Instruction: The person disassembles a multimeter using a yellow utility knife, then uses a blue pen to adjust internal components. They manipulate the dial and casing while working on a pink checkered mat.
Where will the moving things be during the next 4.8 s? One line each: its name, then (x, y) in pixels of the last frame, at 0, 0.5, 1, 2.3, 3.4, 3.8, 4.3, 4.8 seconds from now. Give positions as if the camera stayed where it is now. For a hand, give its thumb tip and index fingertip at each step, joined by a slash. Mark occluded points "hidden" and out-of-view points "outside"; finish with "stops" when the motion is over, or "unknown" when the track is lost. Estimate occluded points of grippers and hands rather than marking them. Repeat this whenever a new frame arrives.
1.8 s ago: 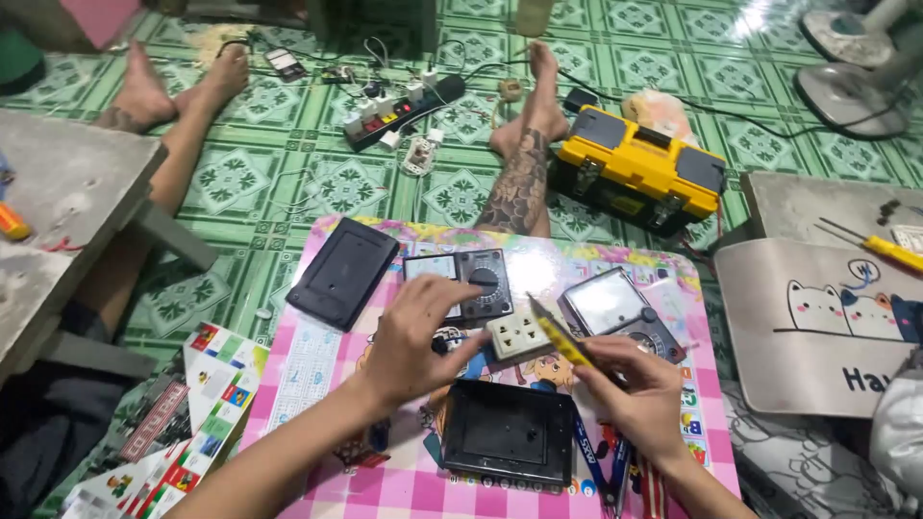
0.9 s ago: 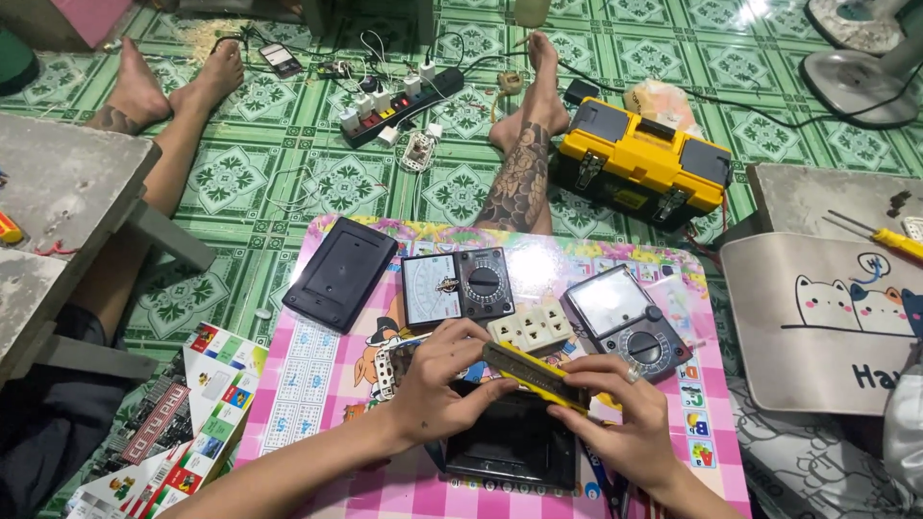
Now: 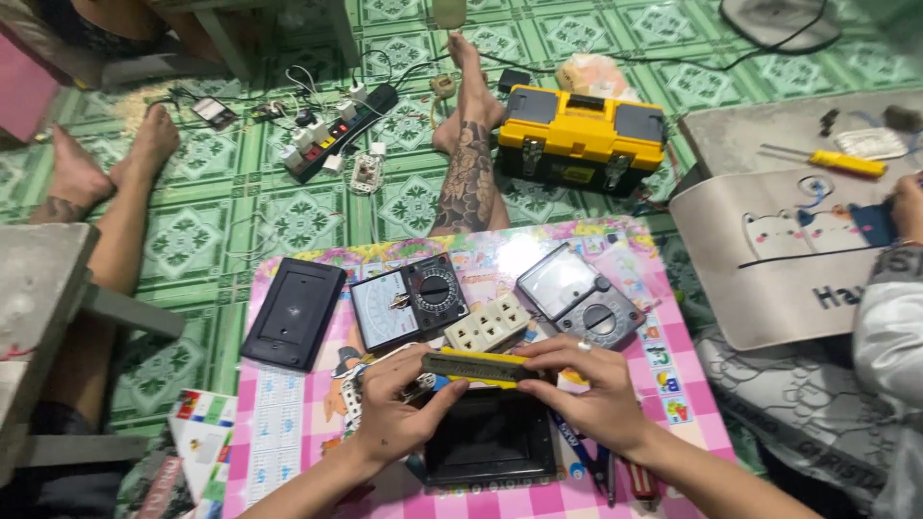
yellow utility knife: (483, 368) (481, 362) (481, 362) (545, 316) (546, 328) (536, 328) stops
left hand: (464, 377)/(461, 361) (468, 378)/(467, 355) (459, 375)/(460, 356) (433, 357)/(432, 346) (403, 328)/(409, 317) (379, 309)/(386, 296) (378, 318)/(386, 291) (370, 313)/(379, 288)
right hand: (521, 385)/(522, 367) (520, 380)/(523, 365) (517, 395)/(514, 331) (554, 350)/(527, 322) (548, 355)/(536, 331) (538, 355)/(527, 343) stops

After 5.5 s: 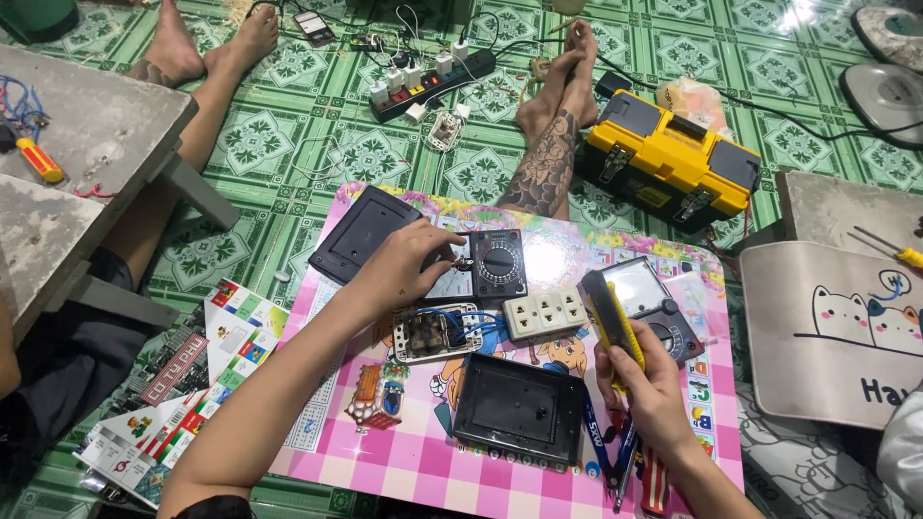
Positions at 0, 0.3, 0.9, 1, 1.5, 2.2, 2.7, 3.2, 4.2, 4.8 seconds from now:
yellow utility knife: (613, 326) (613, 327) (611, 328) (610, 329) (608, 328) (607, 328) (608, 328) (600, 339) (559, 374) (559, 374)
black analog multimeter with open casing: (473, 265) (471, 265) (472, 263) (473, 264) (473, 262) (479, 261) (477, 259) (474, 261) (475, 262) (474, 312)
left hand: (455, 264)/(463, 244) (453, 264)/(463, 253) (449, 265)/(467, 254) (449, 262)/(467, 254) (457, 258)/(463, 253) (459, 258)/(469, 249) (456, 263)/(468, 252) (450, 261)/(463, 246) (449, 234)/(445, 207) (470, 261)/(479, 255)
right hand: (613, 351)/(601, 330) (611, 351)/(601, 333) (609, 352)/(598, 330) (608, 353)/(597, 331) (606, 353)/(595, 331) (606, 352)/(595, 330) (606, 353)/(597, 332) (594, 361)/(596, 327) (553, 328)/(534, 302) (488, 321)/(479, 315)

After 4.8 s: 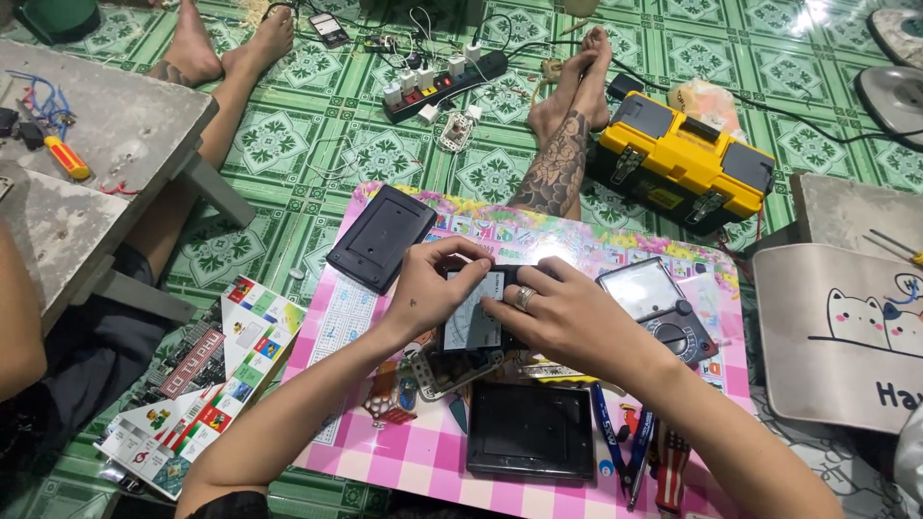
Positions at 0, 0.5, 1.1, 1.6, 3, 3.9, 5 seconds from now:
black analog multimeter with open casing: (493, 308) (488, 319) (493, 318) (502, 310) (502, 313) (622, 290) (589, 316)
left hand: (488, 259)/(497, 254) (488, 270)/(500, 265) (492, 272)/(500, 257) (489, 265)/(495, 243) (487, 257)/(489, 244) (590, 340)/(589, 266) (564, 322)/(575, 271)
right hand: (506, 318)/(497, 312) (505, 315)/(495, 316) (498, 319)/(495, 322) (505, 306)/(503, 311) (509, 331)/(498, 304) (610, 301)/(637, 277) (595, 329)/(605, 322)

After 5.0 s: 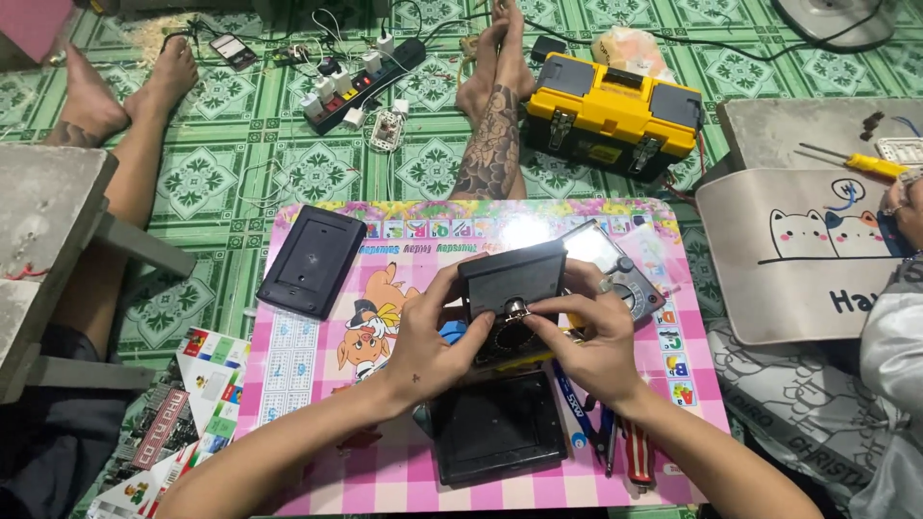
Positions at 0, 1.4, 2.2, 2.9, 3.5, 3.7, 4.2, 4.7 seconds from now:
black analog multimeter with open casing: (515, 304) (522, 303) (519, 297) (505, 330) (502, 337) (495, 340) (495, 326) (501, 323)
left hand: (492, 316)/(490, 262) (495, 316)/(478, 249) (493, 311)/(471, 230) (495, 332)/(494, 260) (487, 329)/(488, 267) (480, 329)/(478, 273) (475, 307)/(478, 256) (470, 305)/(483, 255)
right hand: (526, 316)/(531, 308) (536, 311)/(536, 302) (549, 303)/(554, 305) (522, 326)/(520, 322) (516, 330)/(512, 321) (508, 344)/(504, 331) (523, 336)/(517, 293) (522, 324)/(506, 289)

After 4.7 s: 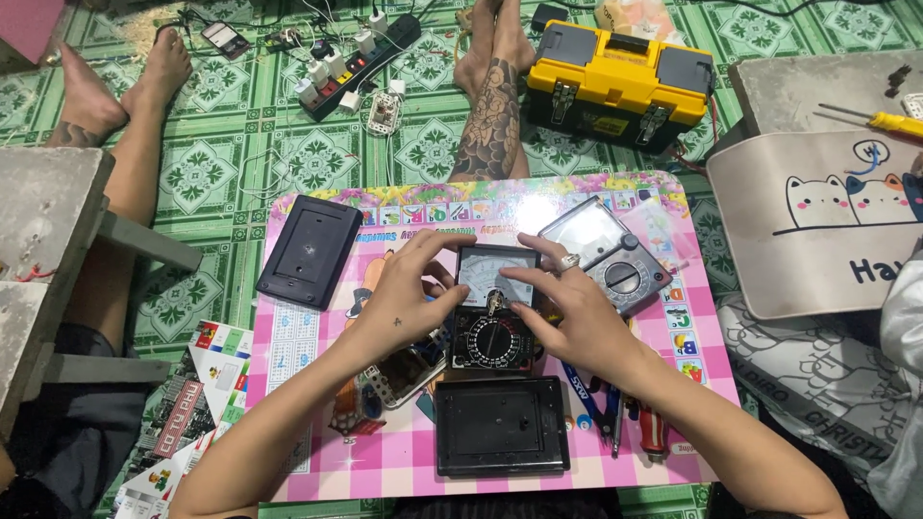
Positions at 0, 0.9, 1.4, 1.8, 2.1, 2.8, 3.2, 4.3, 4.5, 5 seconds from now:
black analog multimeter with open casing: (496, 307) (495, 310) (497, 309) (505, 293) (495, 279) (506, 261) (488, 256) (485, 248) (495, 251) (498, 251)
left hand: (464, 290)/(475, 238) (467, 287)/(480, 240) (468, 290)/(478, 252) (468, 299)/(460, 277) (447, 279)/(419, 240) (495, 327)/(492, 266) (440, 294)/(458, 247) (465, 303)/(478, 263) (468, 303)/(483, 267) (487, 307)/(488, 258)
right hand: (518, 307)/(500, 272) (506, 310)/(508, 303) (511, 310)/(506, 309) (527, 306)/(518, 294) (537, 306)/(543, 242) (514, 319)/(525, 280) (513, 341)/(524, 310) (506, 321)/(555, 250) (513, 320)/(555, 233) (515, 327)/(546, 235)

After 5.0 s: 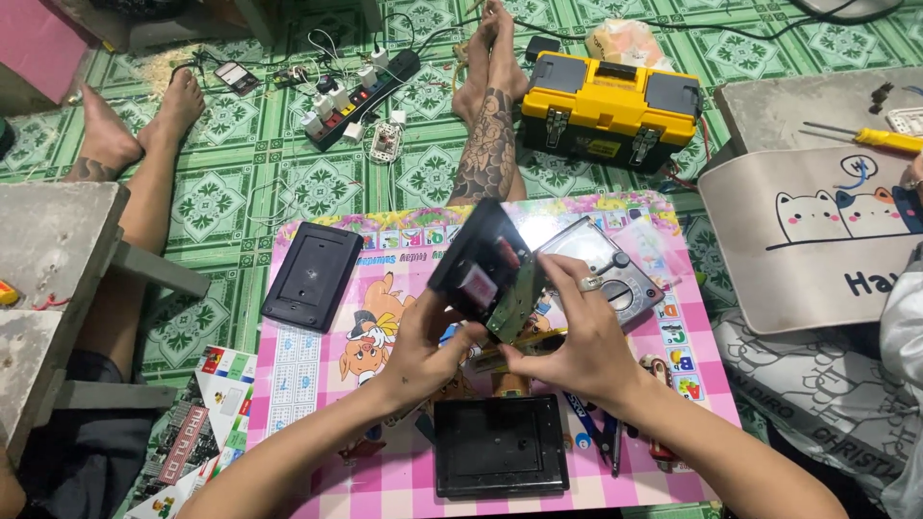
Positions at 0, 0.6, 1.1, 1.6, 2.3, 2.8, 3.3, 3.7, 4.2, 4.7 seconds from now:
black analog multimeter with open casing: (490, 274) (492, 280) (495, 287) (486, 275) (486, 266) (480, 281) (483, 277) (476, 280) (458, 304) (468, 316)
left hand: (481, 328)/(481, 281) (508, 341)/(493, 276) (508, 346)/(490, 278) (503, 339)/(472, 256) (483, 330)/(463, 257) (485, 345)/(470, 276) (464, 323)/(465, 272) (464, 329)/(463, 287) (465, 371)/(445, 315) (466, 378)/(448, 331)
right hand: (509, 348)/(536, 258) (514, 357)/(561, 243) (515, 363)/(559, 256) (509, 356)/(570, 242) (506, 337)/(554, 265) (505, 342)/(548, 292) (498, 349)/(550, 289) (499, 349)/(536, 277) (486, 386)/(527, 322) (520, 384)/(550, 324)

